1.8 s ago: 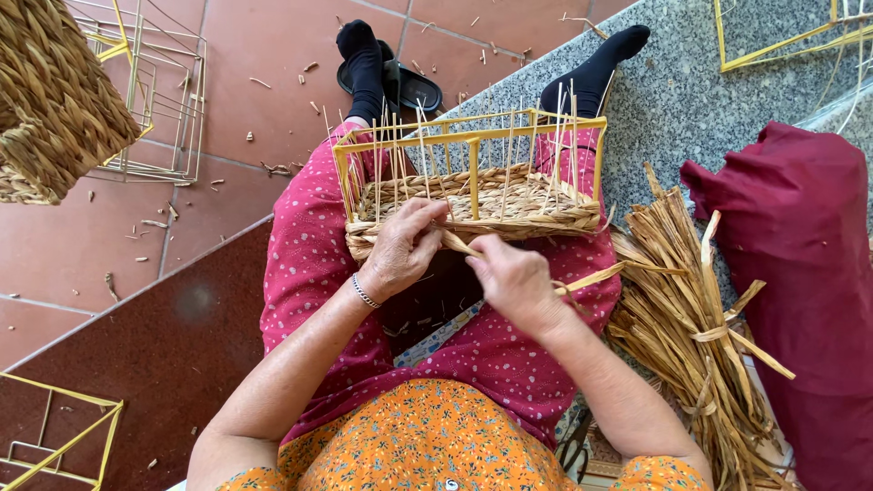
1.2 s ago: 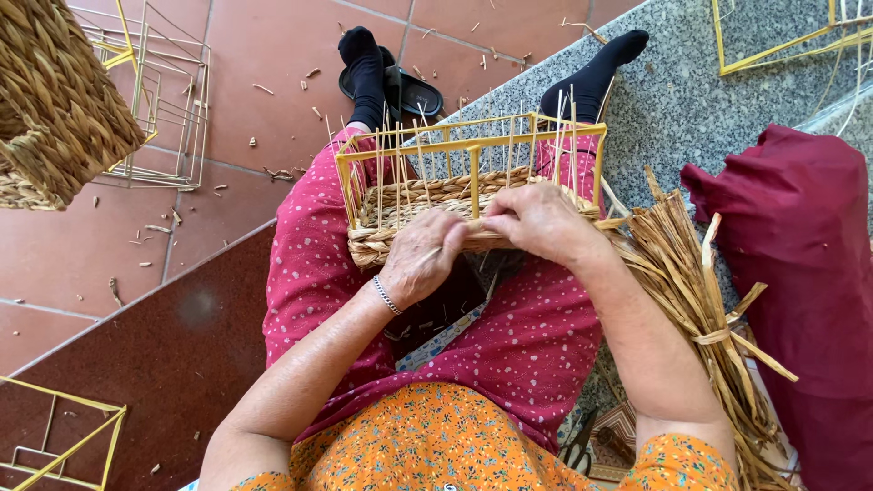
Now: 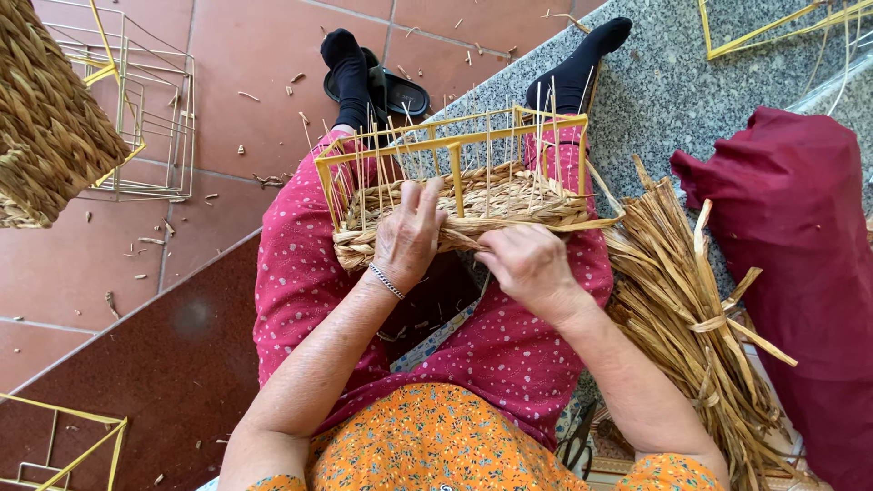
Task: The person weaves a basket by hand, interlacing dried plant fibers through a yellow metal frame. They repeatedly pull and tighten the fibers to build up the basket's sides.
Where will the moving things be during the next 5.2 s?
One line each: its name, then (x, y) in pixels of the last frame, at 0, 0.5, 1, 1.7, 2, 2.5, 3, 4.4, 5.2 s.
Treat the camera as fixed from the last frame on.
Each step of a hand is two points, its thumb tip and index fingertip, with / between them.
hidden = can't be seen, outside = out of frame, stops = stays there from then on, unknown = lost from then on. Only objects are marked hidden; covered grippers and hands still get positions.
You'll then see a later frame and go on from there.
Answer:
yellow-framed woven basket: (457, 192) (454, 188) (453, 198) (451, 191) (442, 188) (435, 208) (455, 202) (461, 206) (454, 205)
dried fiber weaving strands: (546, 232) (547, 226) (551, 242) (528, 231) (520, 237) (517, 277) (567, 259) (562, 280) (550, 272)
left hand: (441, 214)/(438, 179) (454, 215)/(453, 207) (449, 217)/(446, 221) (336, 220)/(309, 197) (312, 185)/(307, 193) (304, 181)/(304, 182) (411, 235)/(419, 227) (455, 269)/(475, 247) (449, 267)/(460, 251)
right hand: (484, 250)/(490, 241) (492, 187)/(486, 181) (464, 203)/(459, 187) (484, 202)/(484, 193) (467, 209)/(466, 207) (462, 238)/(463, 240) (567, 228)/(557, 230) (513, 236)/(522, 232) (473, 245)/(481, 241)

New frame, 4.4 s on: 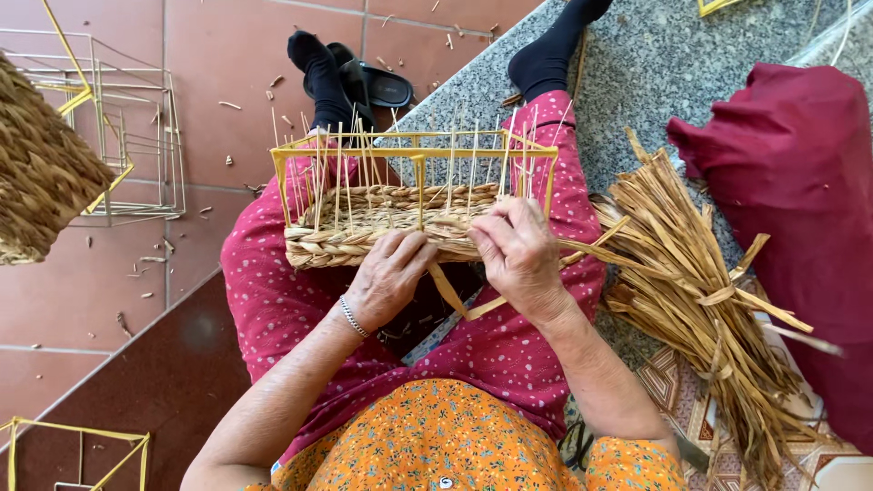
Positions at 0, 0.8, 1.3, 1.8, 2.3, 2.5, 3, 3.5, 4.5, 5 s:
dried fiber weaving strands: (525, 266) (515, 259) (529, 251) (527, 236) (536, 250) (545, 265) (539, 253) (522, 257) (545, 231) (569, 240)
left hand: (421, 266)/(437, 242) (414, 264)/(420, 248) (429, 236)/(436, 219) (454, 249)/(433, 241) (441, 242)/(435, 233) (436, 236)/(430, 233) (436, 225)/(440, 222) (448, 222)/(459, 216) (462, 238)/(468, 212) (452, 255)/(459, 245)
right hand: (469, 227)/(477, 222) (435, 240)/(443, 235) (475, 248)/(473, 228) (476, 221)/(487, 221) (485, 228)/(502, 227) (484, 237)/(506, 243) (572, 262)/(602, 268) (575, 283)/(587, 247) (493, 227)/(490, 230) (483, 240)/(485, 220)

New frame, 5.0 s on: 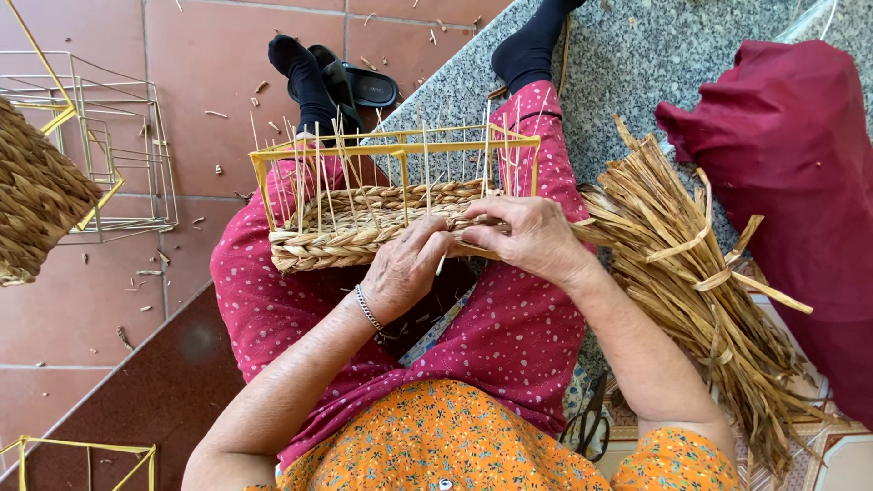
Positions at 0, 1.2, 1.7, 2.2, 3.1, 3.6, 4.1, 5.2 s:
yellow-framed woven basket: (397, 202) (400, 197) (400, 200) (405, 200) (407, 194) (414, 189) (405, 189) (397, 192)
dried fiber weaving strands: (559, 232) (566, 236) (577, 234) (591, 251) (550, 251) (553, 243) (584, 235) (568, 226)
left hand: (442, 253)/(448, 243) (467, 213)/(475, 203) (486, 252)/(471, 239) (480, 241)/(476, 228) (479, 219)/(475, 210) (480, 224)/(483, 212) (463, 250)/(471, 239) (480, 209)/(480, 208)
right hand: (473, 237)/(474, 216) (508, 254)/(509, 246) (519, 211)/(510, 213) (499, 223)/(522, 213) (665, 176)/(670, 177) (648, 147)/(653, 144) (495, 225)/(508, 219) (523, 242)/(531, 235)

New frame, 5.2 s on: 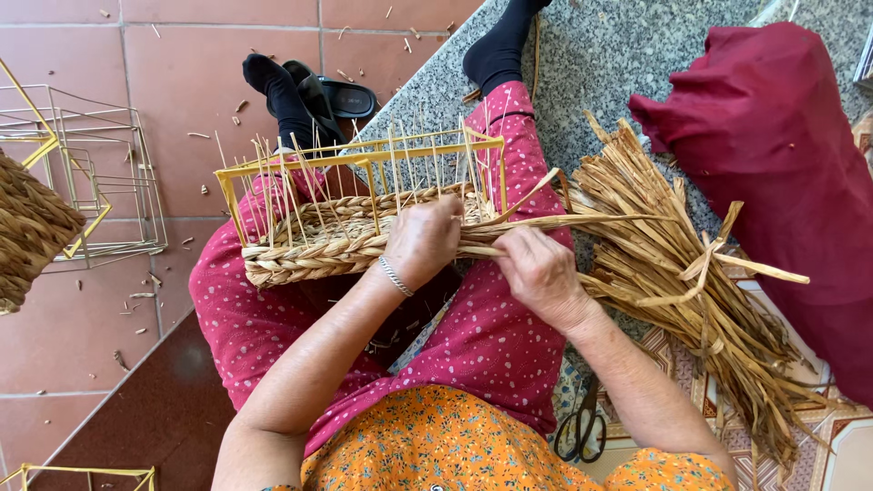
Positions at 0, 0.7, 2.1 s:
left hand: (449, 221)/(450, 220) (462, 237)/(467, 218) (476, 216)/(478, 208)
right hand: (490, 252)/(497, 244) (493, 222)/(500, 215) (543, 271)/(551, 252)

